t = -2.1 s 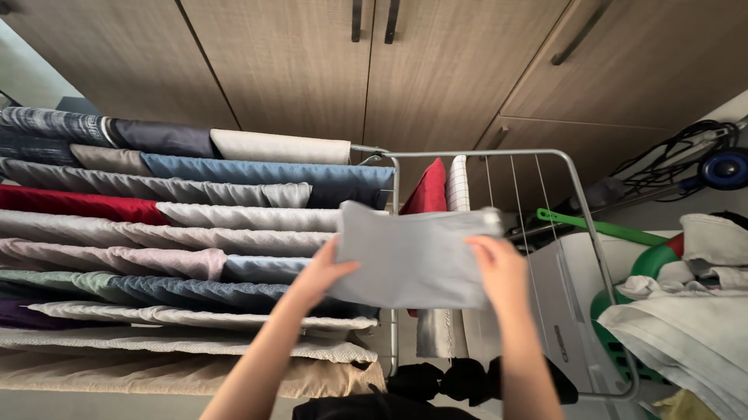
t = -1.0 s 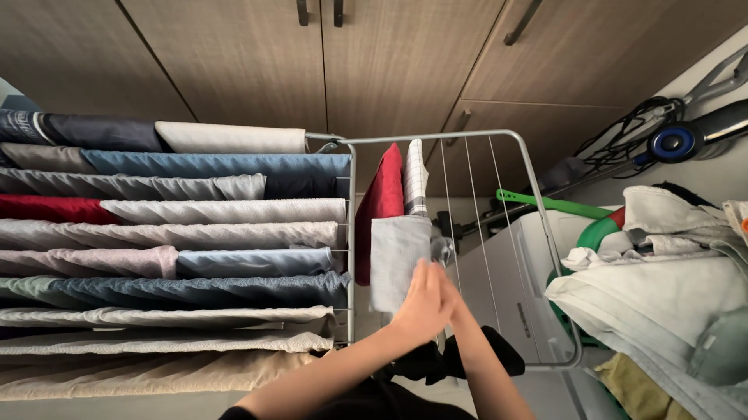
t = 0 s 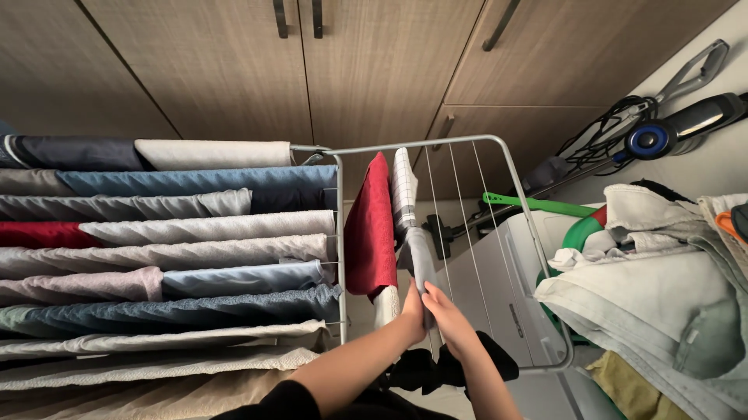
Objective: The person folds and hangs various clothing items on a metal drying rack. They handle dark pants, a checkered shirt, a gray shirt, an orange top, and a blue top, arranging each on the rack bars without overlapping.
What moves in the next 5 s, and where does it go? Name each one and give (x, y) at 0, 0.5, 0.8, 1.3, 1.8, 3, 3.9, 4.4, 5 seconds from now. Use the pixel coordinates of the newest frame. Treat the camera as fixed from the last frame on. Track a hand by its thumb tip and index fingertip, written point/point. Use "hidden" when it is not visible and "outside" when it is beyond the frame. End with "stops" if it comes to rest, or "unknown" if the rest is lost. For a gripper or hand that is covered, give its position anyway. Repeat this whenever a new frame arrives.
light gray garment: (421, 264) (413, 241) (410, 254) (415, 268) (419, 290) (418, 268) (415, 253) (409, 239) (392, 274)
dark gray-green underwear: (740, 219) (740, 219) (740, 219) (740, 219) (740, 219) (740, 219) (740, 219) (652, 229) (517, 243)
left hand: (412, 277)/(432, 289) (434, 319)/(429, 297) (433, 316)/(420, 292) (430, 320)/(421, 305) (410, 260)/(412, 240) (410, 232)/(410, 219) (416, 233)/(394, 227) (420, 256)/(408, 240) (413, 293)/(381, 205)
right hand: (426, 293)/(425, 282) (414, 262)/(408, 240) (411, 250)/(405, 234) (417, 225)/(419, 214) (417, 265)/(424, 232) (423, 219)/(426, 202) (607, 257)/(601, 229) unknown

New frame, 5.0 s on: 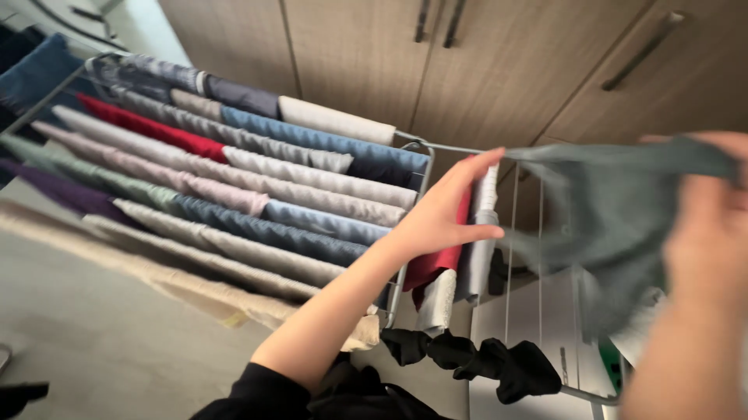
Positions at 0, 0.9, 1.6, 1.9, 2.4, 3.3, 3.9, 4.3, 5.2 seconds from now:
dark gray-green underwear: (614, 222) (221, 225) (53, 253) (69, 231) (12, 171) outside outside (43, 82) (100, 87)
left hand: (502, 234)/(500, 152) (101, 187)/(104, 187) (67, 165)/(91, 173) (83, 166)/(105, 174) (46, 155)/(32, 122) outside outside (11, 85)/(13, 77) (84, 82)/(83, 78)
right hand: (700, 148)/(681, 144) (318, 185)/(333, 169) (89, 160)/(85, 161) (101, 172)/(89, 154) (55, 151)/(34, 125) (8, 54)/(23, 59) (19, 47)/(31, 27) (83, 103)/(102, 106) (117, 98)/(138, 110)

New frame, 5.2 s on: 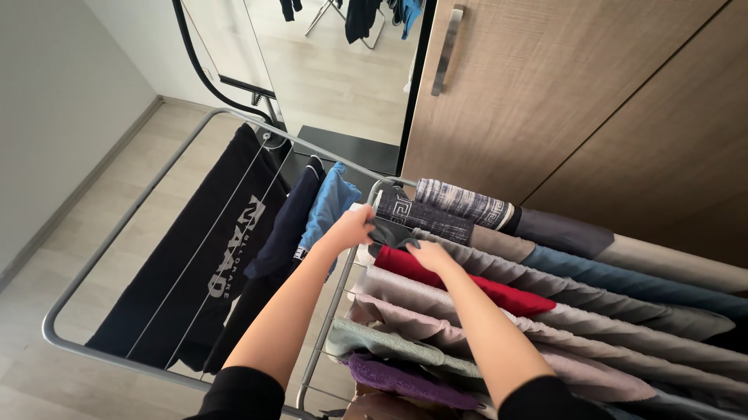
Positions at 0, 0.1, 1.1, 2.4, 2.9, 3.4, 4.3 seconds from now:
dark gray-green underwear: (392, 233) (398, 232) (408, 222) (416, 245) stops
left hand: (374, 229)/(371, 223) (370, 218)/(369, 212) (369, 191)/(370, 183) (393, 248)/(394, 226) (385, 228)/(386, 224) (389, 223)/(390, 224) (464, 321)/(467, 307)
right hand: (404, 243)/(409, 246) (416, 238)/(422, 241) (448, 217)/(451, 213) (433, 256)/(436, 247) (438, 260)/(446, 240) (457, 287)/(457, 272) (529, 367)/(526, 359)

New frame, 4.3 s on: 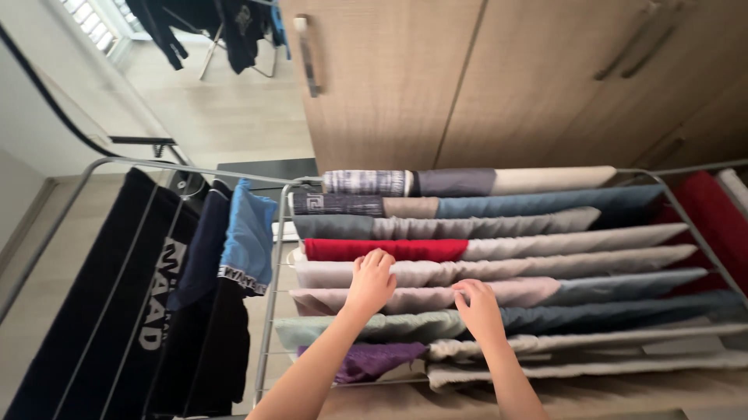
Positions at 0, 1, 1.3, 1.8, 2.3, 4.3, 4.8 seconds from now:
left hand: (393, 277)/(392, 265) (538, 304)/(540, 295) (542, 297)/(540, 290) (545, 312)/(535, 306) (573, 332)/(564, 329) (659, 303)/(655, 299) (682, 301)/(679, 299)
right hand: (457, 296)/(453, 291) (657, 331)/(646, 325) (667, 304)/(655, 298) (684, 288)/(669, 285) (708, 275)/(694, 270) unknown

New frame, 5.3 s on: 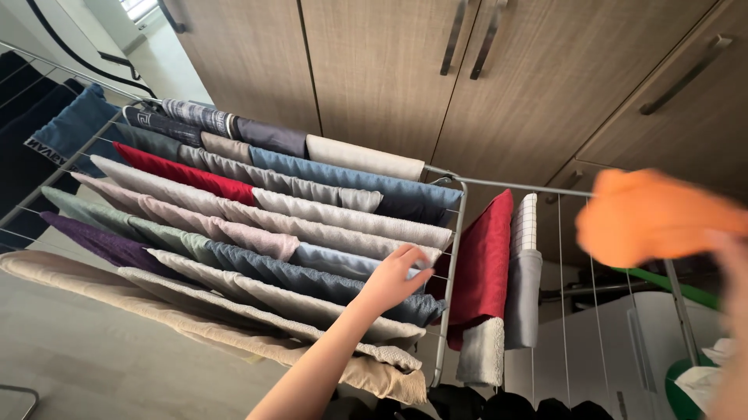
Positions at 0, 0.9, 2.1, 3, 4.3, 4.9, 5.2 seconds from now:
orange underwear: (654, 217) (376, 239) (266, 205) (239, 248) (233, 242) (201, 212) (179, 195)
left hand: (428, 271)/(426, 263) (330, 208)/(332, 198) (200, 176)/(194, 173) (239, 218)/(244, 209) (225, 210)/(229, 200) (204, 233)/(203, 222) (131, 223)/(137, 212)
right hand: (655, 194)/(647, 193) (410, 232)/(416, 219) (336, 154)/(339, 149) (253, 217)/(241, 199) (243, 243)/(246, 193) (161, 175)/(161, 166) (195, 134)/(210, 130)

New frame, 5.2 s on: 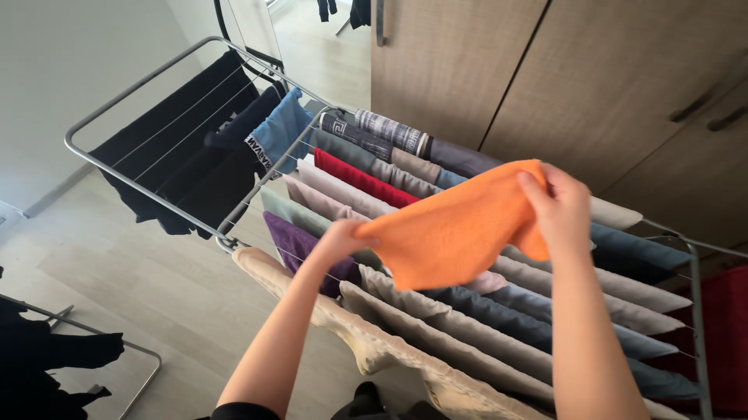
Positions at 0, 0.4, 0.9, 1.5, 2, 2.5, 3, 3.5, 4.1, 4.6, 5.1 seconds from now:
orange underwear: (453, 230) (402, 205) (380, 257) (341, 176) (200, 87) (134, 137) (177, 173) (118, 134) (150, 162) (172, 167) (157, 179)
left hand: (377, 245)/(375, 232) (326, 185)/(325, 183) (415, 210)/(405, 206) (326, 154)/(326, 152) (175, 98)/(166, 78) (120, 157)/(116, 156) (180, 177)/(175, 185) (79, 142)/(81, 140) (175, 187)/(159, 173) (144, 188)/(147, 182) (202, 147)/(201, 143)
right hand: (519, 179)/(526, 174) (490, 202)/(497, 198) (412, 215)/(414, 207) (398, 160)/(396, 158) (258, 96)/(246, 77) (158, 110)/(153, 106) (180, 161)/(185, 161) (134, 93)/(128, 93) (167, 161)/(166, 155) (196, 154)/(192, 152) (202, 134)/(197, 128)

